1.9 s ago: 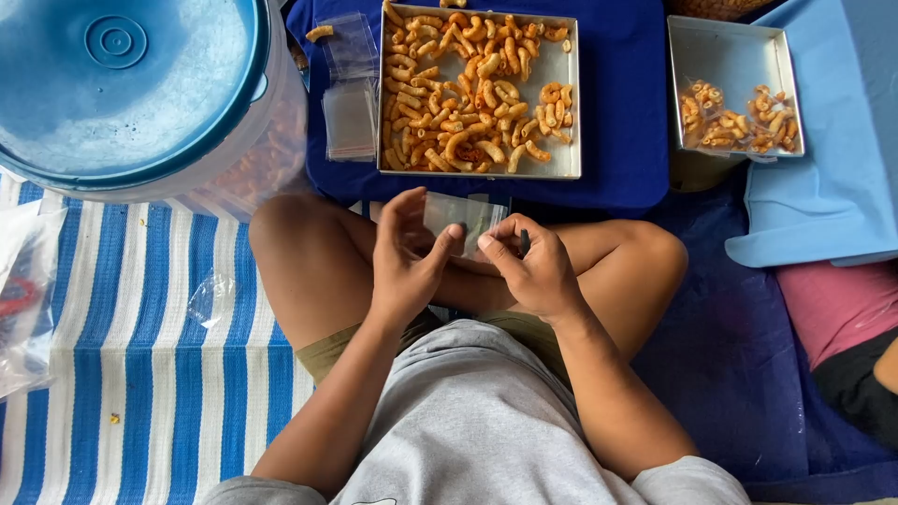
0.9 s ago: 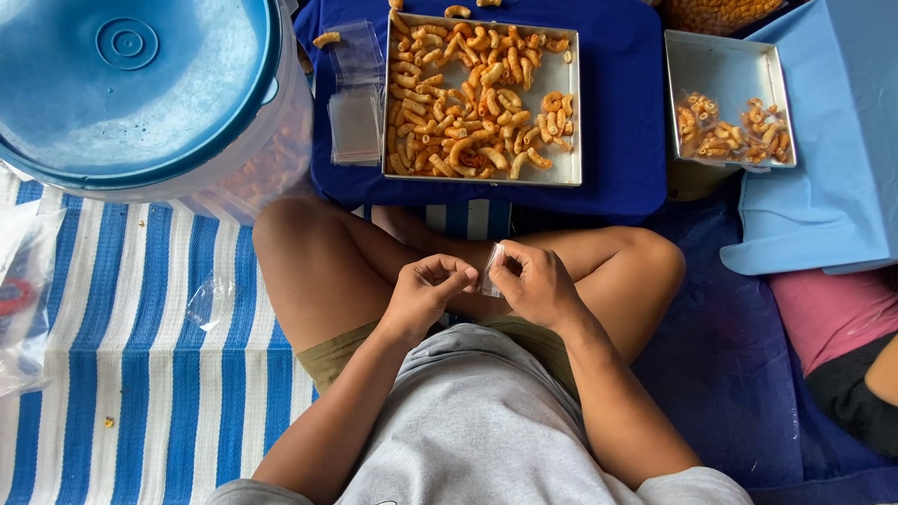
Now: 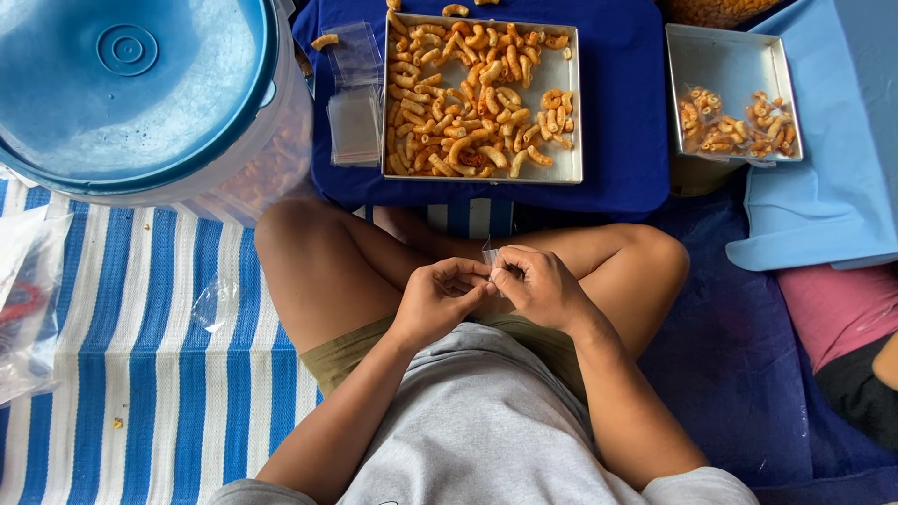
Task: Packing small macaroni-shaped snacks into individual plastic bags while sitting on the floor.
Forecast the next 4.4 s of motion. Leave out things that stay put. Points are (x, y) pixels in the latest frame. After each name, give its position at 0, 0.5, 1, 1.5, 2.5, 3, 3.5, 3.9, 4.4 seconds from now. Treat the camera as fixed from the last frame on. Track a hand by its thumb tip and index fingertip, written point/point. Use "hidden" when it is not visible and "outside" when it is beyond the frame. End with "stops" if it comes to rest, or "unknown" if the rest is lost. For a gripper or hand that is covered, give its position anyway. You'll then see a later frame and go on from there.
small clear plastic bag: (491, 261) (477, 258) (493, 207) (500, 200) (481, 199) (486, 206) (484, 214) (479, 212) (480, 219)
small metal spoon: (515, 272) (506, 280) (516, 247) (525, 237) (515, 250) (527, 249) (526, 228) (534, 226) hidden
left hand: (496, 290)/(492, 272) (460, 260)/(456, 253) (472, 204)/(466, 200) (487, 194)/(481, 189) (454, 189)/(459, 186) (464, 192)/(469, 184) (468, 193)/(478, 189) (469, 193)/(475, 192) (471, 198)/(480, 196)
right hand: (495, 273)/(507, 289) (484, 260)/(477, 264) (498, 217)/(496, 231) (517, 205)/(508, 216) (490, 215)/(475, 205) (504, 216)/(485, 199) (497, 219)/(476, 202) (502, 217)/(485, 201) (495, 225)/(495, 247)

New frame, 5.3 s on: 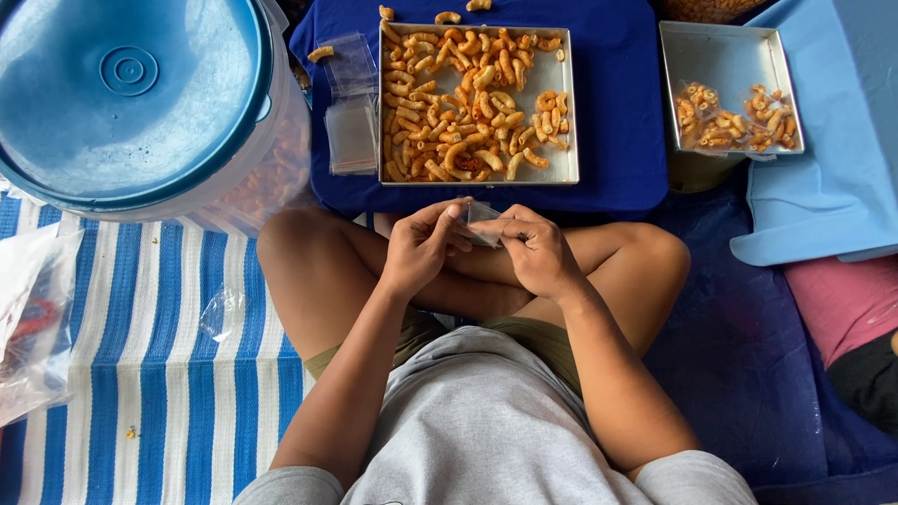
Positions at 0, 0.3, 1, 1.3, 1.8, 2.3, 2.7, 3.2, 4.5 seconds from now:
small clear plastic bag: (477, 223) (480, 224) (461, 236) (458, 228) (447, 220) (401, 209) (404, 210) (414, 203) (467, 175)
small metal spoon: hidden hidden hidden hidden hidden (589, 144) (558, 156) (553, 156) (512, 174)
left hand: (458, 208)/(469, 198) (472, 244)/(456, 173) (458, 242)/(450, 203) (452, 222)/(454, 198) (418, 211)/(422, 197) (377, 202)/(382, 191) (376, 205)/(383, 194) (391, 195)/(396, 187) (443, 168)/(447, 160)
right hand: (496, 224)/(488, 245) (494, 227)/(481, 231) (484, 238)/(459, 239) (473, 232)/(453, 223) (487, 228)/(463, 213) (616, 128)/(604, 130) (580, 149)/(566, 156) (595, 151)/(574, 161) (536, 156)/(521, 170)

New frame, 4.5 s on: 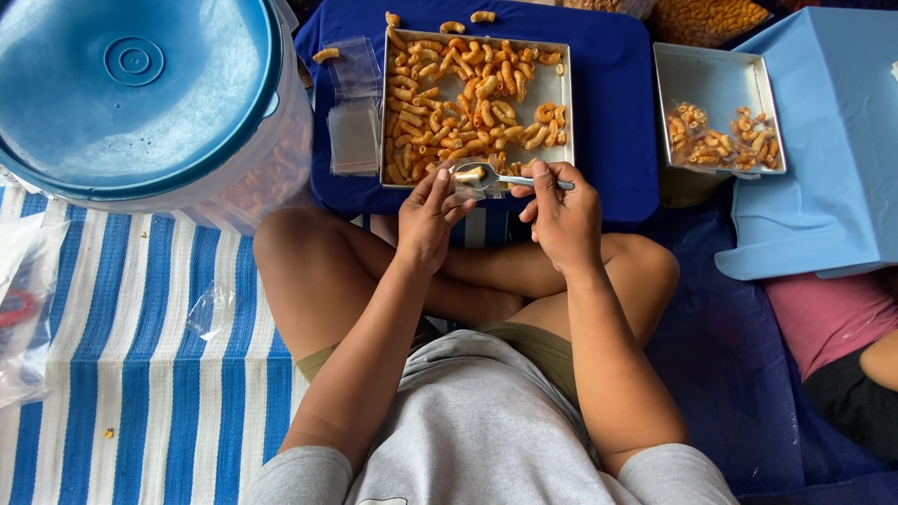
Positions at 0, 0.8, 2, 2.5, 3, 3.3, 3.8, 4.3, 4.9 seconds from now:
small clear plastic bag: (469, 180) (465, 179) (393, 206) (402, 196) (453, 166) (467, 170) (461, 155) (460, 157) (384, 166)
small metal spoon: (516, 180) (490, 192) (528, 164) (540, 153) (529, 161) (518, 158) (524, 140) (496, 161) (538, 138)
left hand: (445, 172)/(449, 165) (431, 164)/(442, 169) (365, 192)/(377, 195) (374, 181)/(386, 186) (430, 148)/(442, 159) (446, 151)/(456, 154) (430, 147)/(447, 146) (433, 144)/(445, 144) (349, 163)/(369, 157)
right hand: (541, 163)/(525, 177) (506, 190)/(497, 194) (551, 162)/(535, 161) (577, 149)/(558, 154) (564, 145)/(543, 155) (537, 139)/(521, 153) (553, 126)/(535, 138) (522, 151)/(513, 159) (560, 148)/(579, 150)

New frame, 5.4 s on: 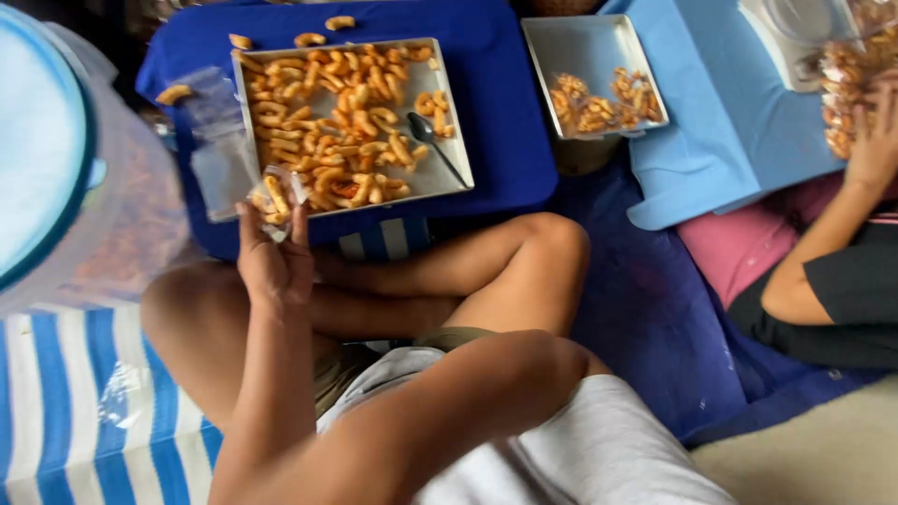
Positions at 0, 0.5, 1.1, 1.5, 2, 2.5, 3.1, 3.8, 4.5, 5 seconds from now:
small clear plastic bag: (276, 196) (279, 201) (262, 216) (285, 208) (302, 197) (301, 193) (349, 168) (358, 179) (288, 189) (302, 187)
small metal spoon: (435, 146) (435, 146) (445, 135) (451, 127) (448, 130) (417, 149) (408, 127) (383, 150) (410, 150) (405, 141)
left hand: (239, 201)/(266, 192) (241, 207)/(267, 195) (230, 217)/(255, 207) (248, 210)/(274, 205) (268, 196)/(291, 194) (266, 196)/(288, 193) (314, 168)/(328, 161) (329, 166)/(353, 161) (248, 186)/(279, 181) (267, 180)/(294, 176)
right hand: (426, 124)/(454, 63) (346, 179)/(322, 158) (478, 149)/(478, 143) (483, 138)/(475, 130) (483, 138)/(478, 135) (451, 145)/(438, 145) (457, 110)/(436, 118) (425, 130)/(413, 137) (443, 147)/(432, 146) (439, 141)/(426, 134)

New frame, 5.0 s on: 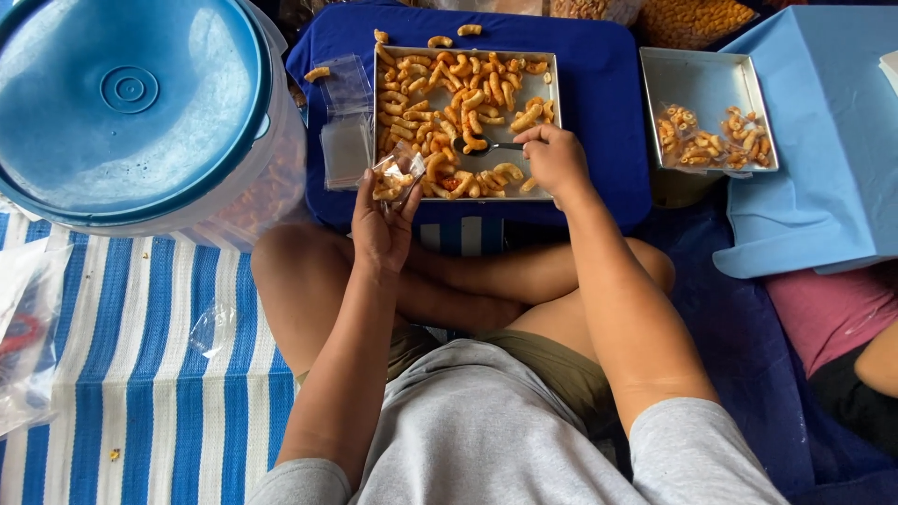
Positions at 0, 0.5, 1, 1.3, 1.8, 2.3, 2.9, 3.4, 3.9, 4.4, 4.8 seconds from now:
small clear plastic bag: (396, 178) (433, 174) (437, 166) (406, 169) (375, 180) (354, 187) (356, 197) (367, 193) (371, 195) (400, 164) (404, 160)
small metal spoon: (498, 146) (497, 139) (485, 131) (509, 149) (552, 158) (553, 154) (490, 140) (542, 148) (489, 196) (522, 151) (534, 137)
left hand: (368, 168)/(389, 167) (409, 161)/(428, 161) (411, 162)/(428, 150) (379, 160)/(398, 156) (354, 171)/(370, 171) (337, 186)/(351, 189) (339, 196)/(356, 192) (347, 198)/(362, 192) (354, 195)/(366, 192) (380, 172)/(386, 165) (385, 173)/(390, 165)
right hand: (526, 150)/(514, 142) (537, 133)/(523, 131) (534, 125)/(520, 126) (543, 138)/(535, 140) (581, 157)/(577, 158) (583, 169)/(578, 163) (516, 160)/(506, 149) (570, 164)/(566, 157) (507, 193)/(499, 188) (542, 158)/(530, 152) (563, 149)/(554, 139)

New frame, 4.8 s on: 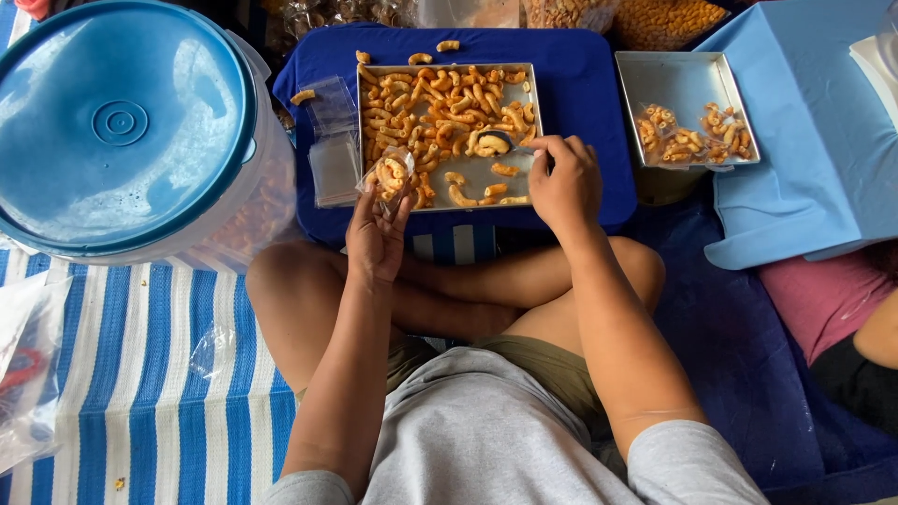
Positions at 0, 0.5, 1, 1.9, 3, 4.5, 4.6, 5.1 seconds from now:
small clear plastic bag: (390, 174) (369, 189) (357, 194) (347, 202) (381, 182) (435, 157) (435, 156) (435, 147)
small metal spoon: (514, 144) (485, 170) (454, 177) (437, 179) (450, 162) (465, 137) (464, 128) (476, 105)
left hand: (372, 188)/(377, 180) (350, 197)/(360, 192) (341, 199)/(352, 199) (326, 211)/(343, 206) (358, 194)/(362, 186) (417, 163)/(423, 154) (414, 159)/(420, 153) (412, 154)/(422, 154)
right hand: (543, 154)/(533, 144) (513, 178)/(505, 170) (477, 175)/(468, 176) (463, 183)/(455, 179) (478, 161)/(468, 158) (497, 139)/(486, 133) (496, 133)/(485, 126) (516, 123)/(497, 113)

